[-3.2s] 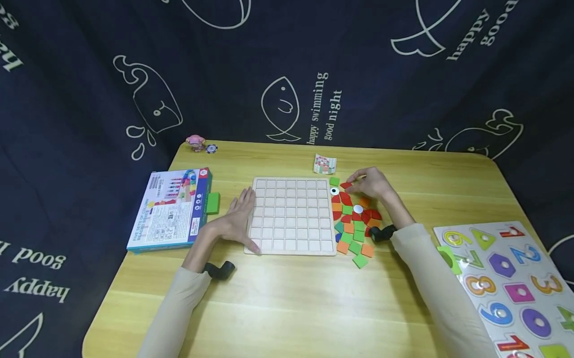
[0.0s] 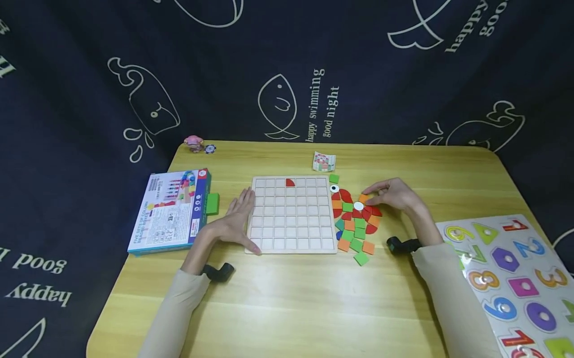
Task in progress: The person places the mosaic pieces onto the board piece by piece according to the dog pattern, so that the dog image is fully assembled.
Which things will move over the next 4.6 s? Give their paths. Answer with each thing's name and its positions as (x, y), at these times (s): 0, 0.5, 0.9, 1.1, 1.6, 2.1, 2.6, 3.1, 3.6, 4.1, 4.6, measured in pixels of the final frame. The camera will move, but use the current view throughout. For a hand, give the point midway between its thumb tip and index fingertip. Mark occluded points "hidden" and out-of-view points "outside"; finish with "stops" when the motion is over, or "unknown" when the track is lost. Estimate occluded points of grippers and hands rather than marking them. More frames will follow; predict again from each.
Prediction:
orange square tile: (365, 198) (363, 196) (351, 189) (315, 183) (281, 182) stops
right hand: (370, 198) (369, 198) (356, 191) (322, 184) (286, 184) (284, 184) (329, 174) (352, 194) (352, 186) stops

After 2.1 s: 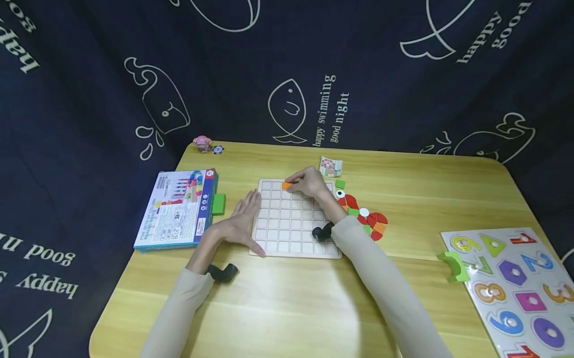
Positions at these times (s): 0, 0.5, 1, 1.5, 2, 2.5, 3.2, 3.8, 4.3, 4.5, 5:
red quarter-circle tile: (351, 199) (351, 199) (350, 198) (353, 195) (354, 193) (353, 190) (286, 183) (277, 185) stops
right hand: (291, 187) (336, 178) (358, 199) (358, 192) (358, 193) (359, 193) (292, 184) (280, 187) (283, 182) (309, 178) (367, 208)

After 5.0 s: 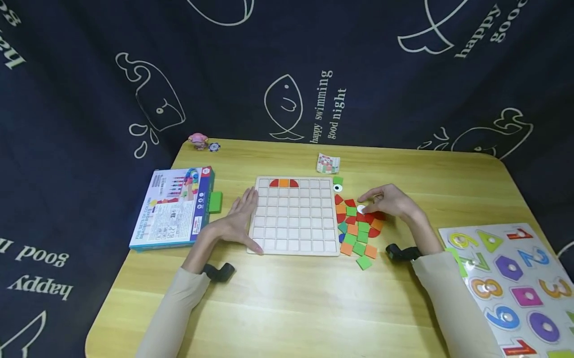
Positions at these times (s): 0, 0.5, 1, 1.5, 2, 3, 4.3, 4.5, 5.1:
round white eye tile: (338, 188) (338, 188) (338, 188) (339, 189) (341, 188) (294, 191) stops
round white eye tile: (361, 209) (361, 207) hidden hidden hidden (363, 197) stops
right hand: (364, 205) (366, 208) (347, 188) (342, 190) (344, 190) (298, 193) (342, 198) (344, 196) (352, 198)

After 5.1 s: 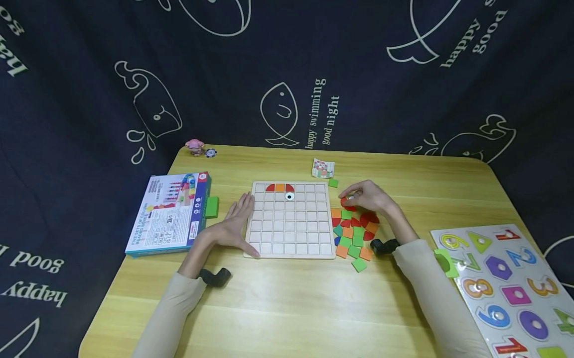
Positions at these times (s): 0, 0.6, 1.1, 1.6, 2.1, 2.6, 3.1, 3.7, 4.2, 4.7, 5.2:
red quarter-circle tile: (344, 202) (344, 205) (341, 204) (304, 194) (301, 195) stops
right hand: (346, 201) (356, 204) (348, 205) (311, 198) (306, 195) (305, 198) (353, 196) (370, 218) (377, 218) (373, 212) (370, 210)

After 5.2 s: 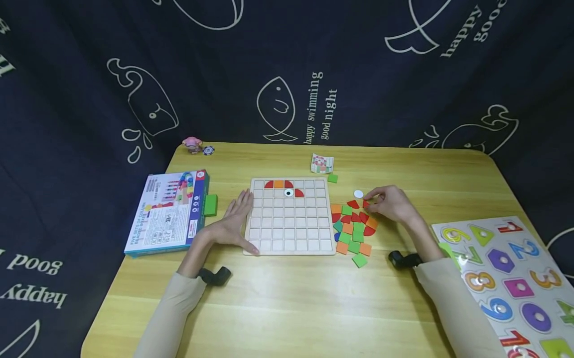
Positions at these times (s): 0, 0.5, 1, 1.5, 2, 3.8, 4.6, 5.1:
red triangle tile: (366, 204) (362, 203) (364, 196) (297, 191) (278, 193) stops
right hand: (370, 205) (367, 205) (366, 200) (300, 196) (281, 194) unknown

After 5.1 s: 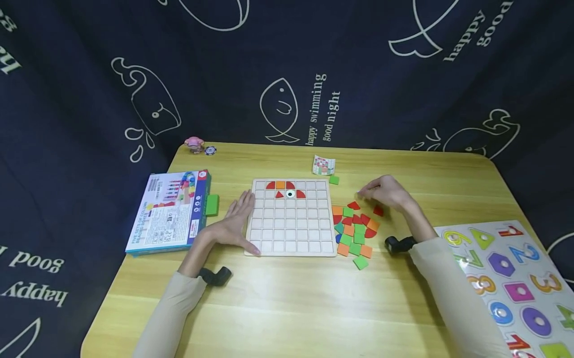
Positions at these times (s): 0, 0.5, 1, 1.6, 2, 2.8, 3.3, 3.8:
round white eye tile: (360, 194) (359, 195) (356, 191) (271, 193) stops
right hand: (366, 194) (364, 197) (358, 192) (273, 194) (274, 194) (276, 192) (360, 189) (360, 205)

